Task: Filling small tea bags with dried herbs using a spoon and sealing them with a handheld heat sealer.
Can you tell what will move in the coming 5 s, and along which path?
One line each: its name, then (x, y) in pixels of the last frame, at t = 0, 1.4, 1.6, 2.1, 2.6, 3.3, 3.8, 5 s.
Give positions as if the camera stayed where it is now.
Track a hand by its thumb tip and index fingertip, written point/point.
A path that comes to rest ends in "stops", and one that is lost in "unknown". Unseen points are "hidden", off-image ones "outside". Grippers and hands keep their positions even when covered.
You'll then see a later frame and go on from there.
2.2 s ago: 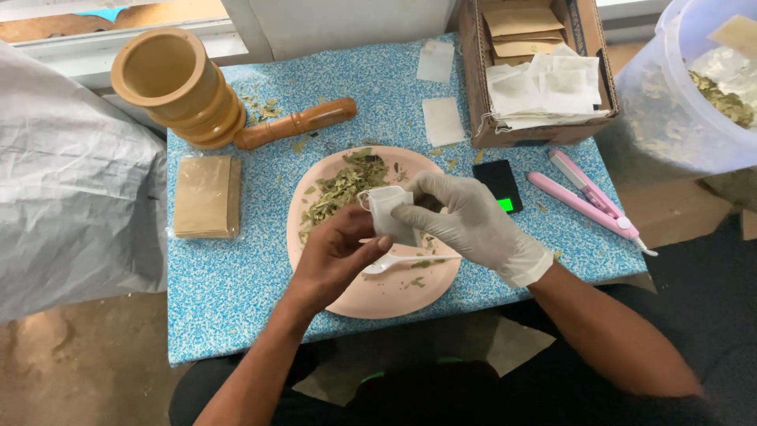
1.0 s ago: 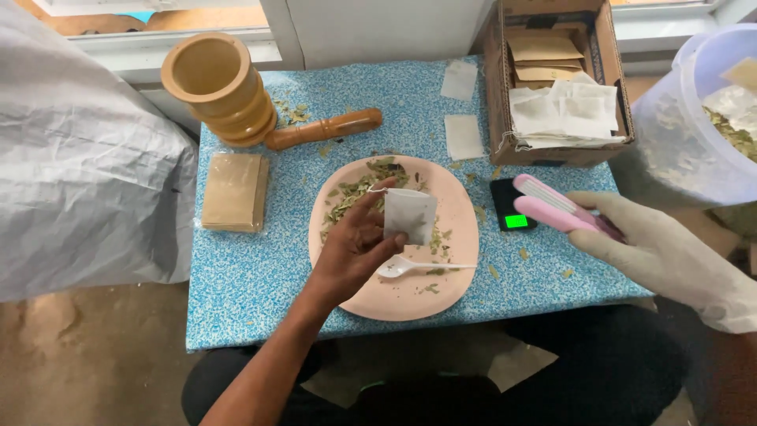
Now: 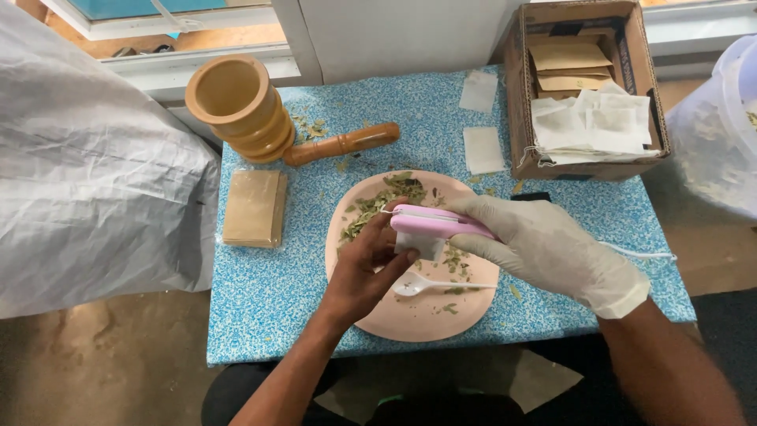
white herb-filled tea bag: (420, 241) (417, 258) (416, 258) (414, 253) (414, 252) (410, 252) (406, 239) (408, 235)
pink handheld heat sealer: (442, 224) (429, 239) (426, 238) (427, 235) (427, 240) (422, 238) (425, 219) (427, 213)
left hand: (413, 256)/(401, 197) (404, 253)/(405, 221) (407, 253)/(395, 205) (406, 262)/(402, 208) (405, 254)/(404, 228) (405, 253)/(402, 222) (402, 240)/(408, 222) (404, 239)/(405, 220)
right hand: (457, 243)/(448, 204) (446, 256)/(432, 224) (445, 257)/(433, 220) (446, 252)/(434, 218) (436, 252)/(426, 221) (421, 247)/(410, 223) (424, 226)/(415, 222) (433, 219)/(423, 222)

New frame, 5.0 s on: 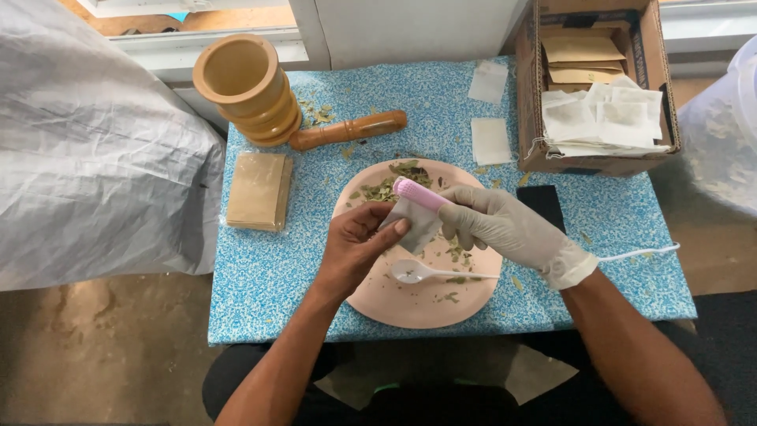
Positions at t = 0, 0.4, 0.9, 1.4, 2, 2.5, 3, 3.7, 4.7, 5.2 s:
white herb-filled tea bag: (414, 222) (414, 225) (411, 232) (413, 229) (423, 202) (427, 194) (416, 209) (409, 232) stops
pink handheld heat sealer: (434, 201) (433, 205) (430, 211) (434, 210) (455, 186) (457, 182) (446, 195) (431, 217) stops
left hand: (411, 226)/(411, 208) (412, 226)/(411, 209) (404, 220)/(402, 209) (407, 224)/(401, 207) (329, 176)/(354, 173) (324, 176)/(335, 185) (372, 204)/(370, 177) (397, 222)/(401, 212) (405, 230)/(404, 216) (404, 230)/(403, 218)
right hand: (440, 207)/(430, 211) (427, 206)/(422, 208) (424, 229)/(419, 206) (426, 228)/(422, 210) (449, 195)/(446, 180) (453, 189)/(453, 177) (444, 205)/(442, 187) (432, 236)/(429, 205) stops

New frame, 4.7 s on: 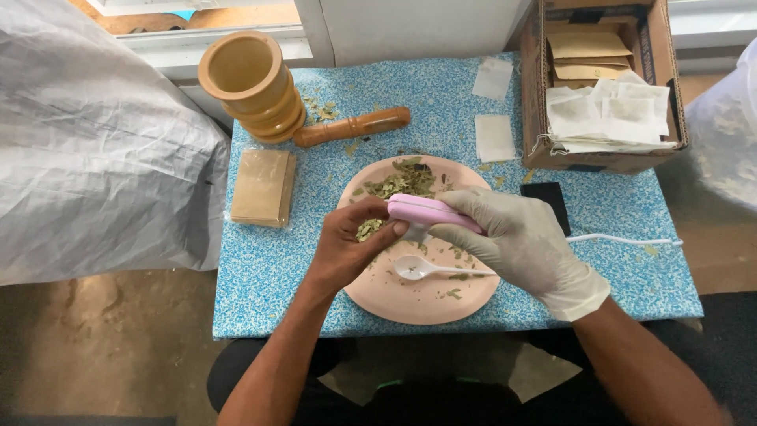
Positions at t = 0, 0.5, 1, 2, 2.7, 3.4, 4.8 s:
white herb-filled tea bag: (414, 231) (413, 231) (413, 232) (415, 230) (411, 231) (410, 224) (415, 212)
pink handheld heat sealer: (435, 214) (434, 215) (433, 216) (434, 212) (435, 213) (437, 208) (444, 192)
right hand: (439, 229)/(434, 207) (434, 228)/(431, 208) (434, 225)/(431, 204) (432, 230)/(430, 209) (430, 230)/(427, 208) (433, 218)/(425, 208) (442, 207)/(442, 189)

